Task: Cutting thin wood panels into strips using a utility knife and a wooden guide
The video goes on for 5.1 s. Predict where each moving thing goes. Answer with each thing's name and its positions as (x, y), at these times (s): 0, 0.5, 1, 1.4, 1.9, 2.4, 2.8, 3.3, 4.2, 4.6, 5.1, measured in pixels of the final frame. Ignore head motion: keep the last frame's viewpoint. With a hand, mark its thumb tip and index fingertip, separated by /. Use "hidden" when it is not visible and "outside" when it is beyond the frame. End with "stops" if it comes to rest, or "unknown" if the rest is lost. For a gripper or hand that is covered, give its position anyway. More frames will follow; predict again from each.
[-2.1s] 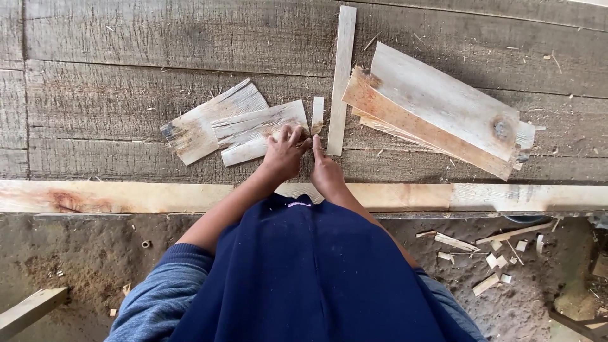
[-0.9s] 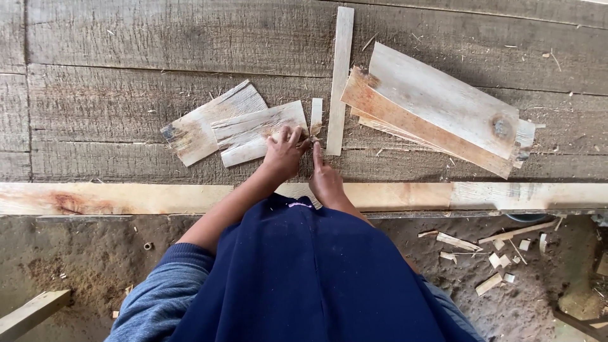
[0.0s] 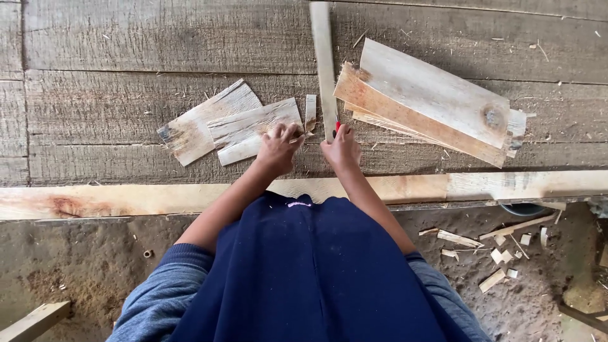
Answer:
long wooden guide strip: (325, 68) (290, 89) (287, 95) (287, 94) (288, 94) (288, 95) (288, 98) (288, 98) (295, 91) (335, 83) (332, 83)
red utility knife: (337, 132) (317, 149) (310, 153) (308, 153) (308, 154) (311, 147) (311, 145) (312, 150) (321, 142) (343, 142) (343, 139)
cracked whitish wood panel with knot: (256, 131) (253, 132) (253, 133) (254, 132) (253, 132) (252, 132) (254, 133) (253, 134) (255, 132) (255, 131) (274, 114)
short wood offcut strip: (311, 112) (311, 112) (311, 112) (311, 112) (311, 112) (311, 112) (311, 112) (311, 112) (316, 110) (347, 111) (347, 111)
left hand: (282, 161)/(302, 139) (280, 156)/(289, 117) (298, 151)/(294, 126) (299, 155)/(294, 126) (298, 156)/(296, 127) (296, 154)/(299, 125) (302, 156)/(299, 127) (299, 150)/(297, 130) (282, 141)/(281, 112) (277, 130)/(269, 105) (253, 122)/(254, 123)
right hand: (326, 143)/(342, 128) (305, 161)/(319, 150) (302, 166)/(313, 153) (301, 167)/(314, 151) (299, 168)/(315, 151) (302, 156)/(314, 143) (305, 155)/(317, 142) (308, 157)/(314, 155) (311, 155)/(327, 137) (327, 148)/(346, 139) (327, 146)/(345, 139)

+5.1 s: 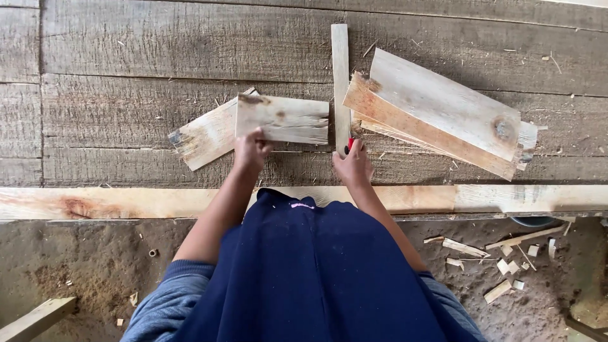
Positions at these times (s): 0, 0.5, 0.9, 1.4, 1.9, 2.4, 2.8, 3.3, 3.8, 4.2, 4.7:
long wooden guide strip: (341, 91) (342, 89) (341, 89) (337, 92) (337, 92) (337, 92) (339, 84) (320, 86) (291, 104) stops
red utility knife: (351, 147) (348, 146) (348, 147) (299, 146) (309, 134) (316, 152) (334, 132) (332, 138) (307, 149) stops
cracked whitish wood panel with knot: (282, 120) (286, 124) (286, 125) (168, 71) (166, 65) stops
tan wood panel with dark end: (217, 129) (217, 129) (217, 129) (217, 129) (251, 141) (255, 98) (251, 118) (258, 129) stops
left hand: (261, 128)/(262, 129) (284, 140)/(282, 114) (275, 120)/(272, 108) (195, 120)/(189, 104) (249, 130)/(245, 123) (255, 120)/(248, 114) (261, 137)/(257, 140) (273, 142)/(272, 146) (283, 133)/(282, 118) (293, 138)/(291, 112) (295, 141)/(290, 111)
right hand: (334, 154)/(352, 148) (332, 155)/(351, 145) (331, 155)/(350, 145) (293, 150)/(301, 141) (305, 137)/(312, 129) (302, 144)/(308, 136) (327, 138)/(336, 127) (321, 147)/(334, 132) (302, 159)/(309, 138) stops

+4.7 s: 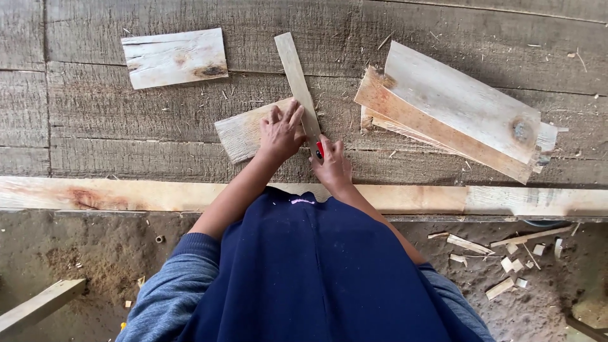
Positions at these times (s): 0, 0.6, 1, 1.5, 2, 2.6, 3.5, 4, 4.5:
red utility knife: (320, 151) (322, 152) (323, 152) (327, 120) (315, 108) (317, 110) (326, 144) (331, 139) (315, 105)
right hand: (311, 160)/(322, 136) (311, 160)/(321, 136) (312, 160)/(321, 135) (317, 126)/(326, 119) (306, 116)/(317, 108) (319, 123)/(322, 110) (330, 156)/(332, 137) (329, 152)/(336, 139) (315, 119)/(320, 107)

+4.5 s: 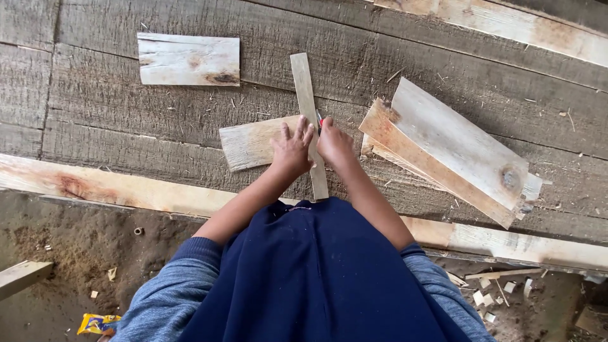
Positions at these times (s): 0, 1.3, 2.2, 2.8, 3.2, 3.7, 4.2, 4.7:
red utility knife: (322, 126) (330, 173) (322, 130) (328, 165) (335, 179) (319, 123) (323, 142) (333, 181)
right hand: (320, 140)/(326, 129) (332, 185)/(334, 174) (321, 142)/(328, 135) (330, 179)/(332, 168) (333, 188)/(340, 174) (308, 131)/(323, 127) (324, 158)/(329, 147) (332, 193)/(338, 181)

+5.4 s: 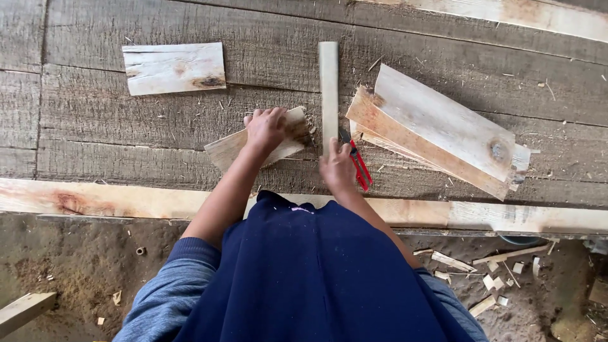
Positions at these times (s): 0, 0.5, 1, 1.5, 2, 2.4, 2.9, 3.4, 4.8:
long wooden guide strip: (330, 105) (330, 109) (330, 109) (330, 109) (330, 109) (330, 106) (302, 110) (318, 103) (296, 128)
red utility knife: (358, 162) (358, 162) (358, 162) (358, 162) (358, 162) (358, 162) (358, 162) (358, 162) (342, 147)
tan wood panel with dark end: (258, 142) (269, 159) (259, 153) (285, 103) (273, 104) (279, 124) (267, 145) stops
left hand: (286, 123)/(284, 113) (302, 138)/(303, 137) (296, 137)/(297, 135) (267, 117)/(231, 86) (265, 112)/(255, 93) (258, 122)/(264, 99) (266, 135)/(272, 117) (290, 154)/(282, 122) (302, 156)/(294, 124)
right hand: (324, 159)/(333, 140) (313, 134)/(319, 152) (323, 135)/(321, 129) (311, 152)/(315, 146) (309, 164)/(305, 153) (317, 160)/(330, 144) (320, 159)/(329, 142) (330, 155)/(340, 143) (342, 157)/(343, 146)

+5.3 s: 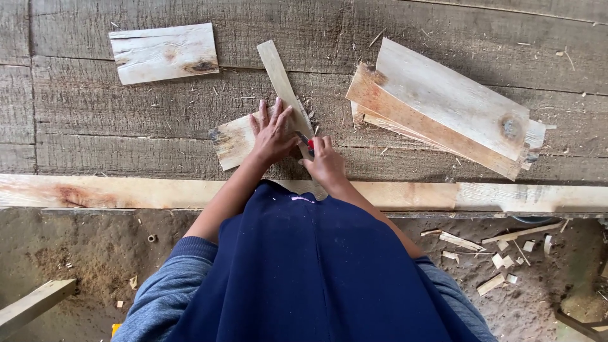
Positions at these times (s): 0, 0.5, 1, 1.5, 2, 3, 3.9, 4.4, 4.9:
red utility knife: (312, 145) (317, 141) (312, 130) (311, 134) (325, 123) (303, 121) (313, 143) (288, 101) (300, 122)
right hand: (303, 161)/(312, 145) (302, 154)/(314, 144) (311, 144)/(315, 134) (304, 152)/(312, 139) (317, 120)/(322, 119) (297, 130)/(310, 123) (308, 151)/(320, 147) (290, 113)/(300, 110) (298, 129)/(308, 119)

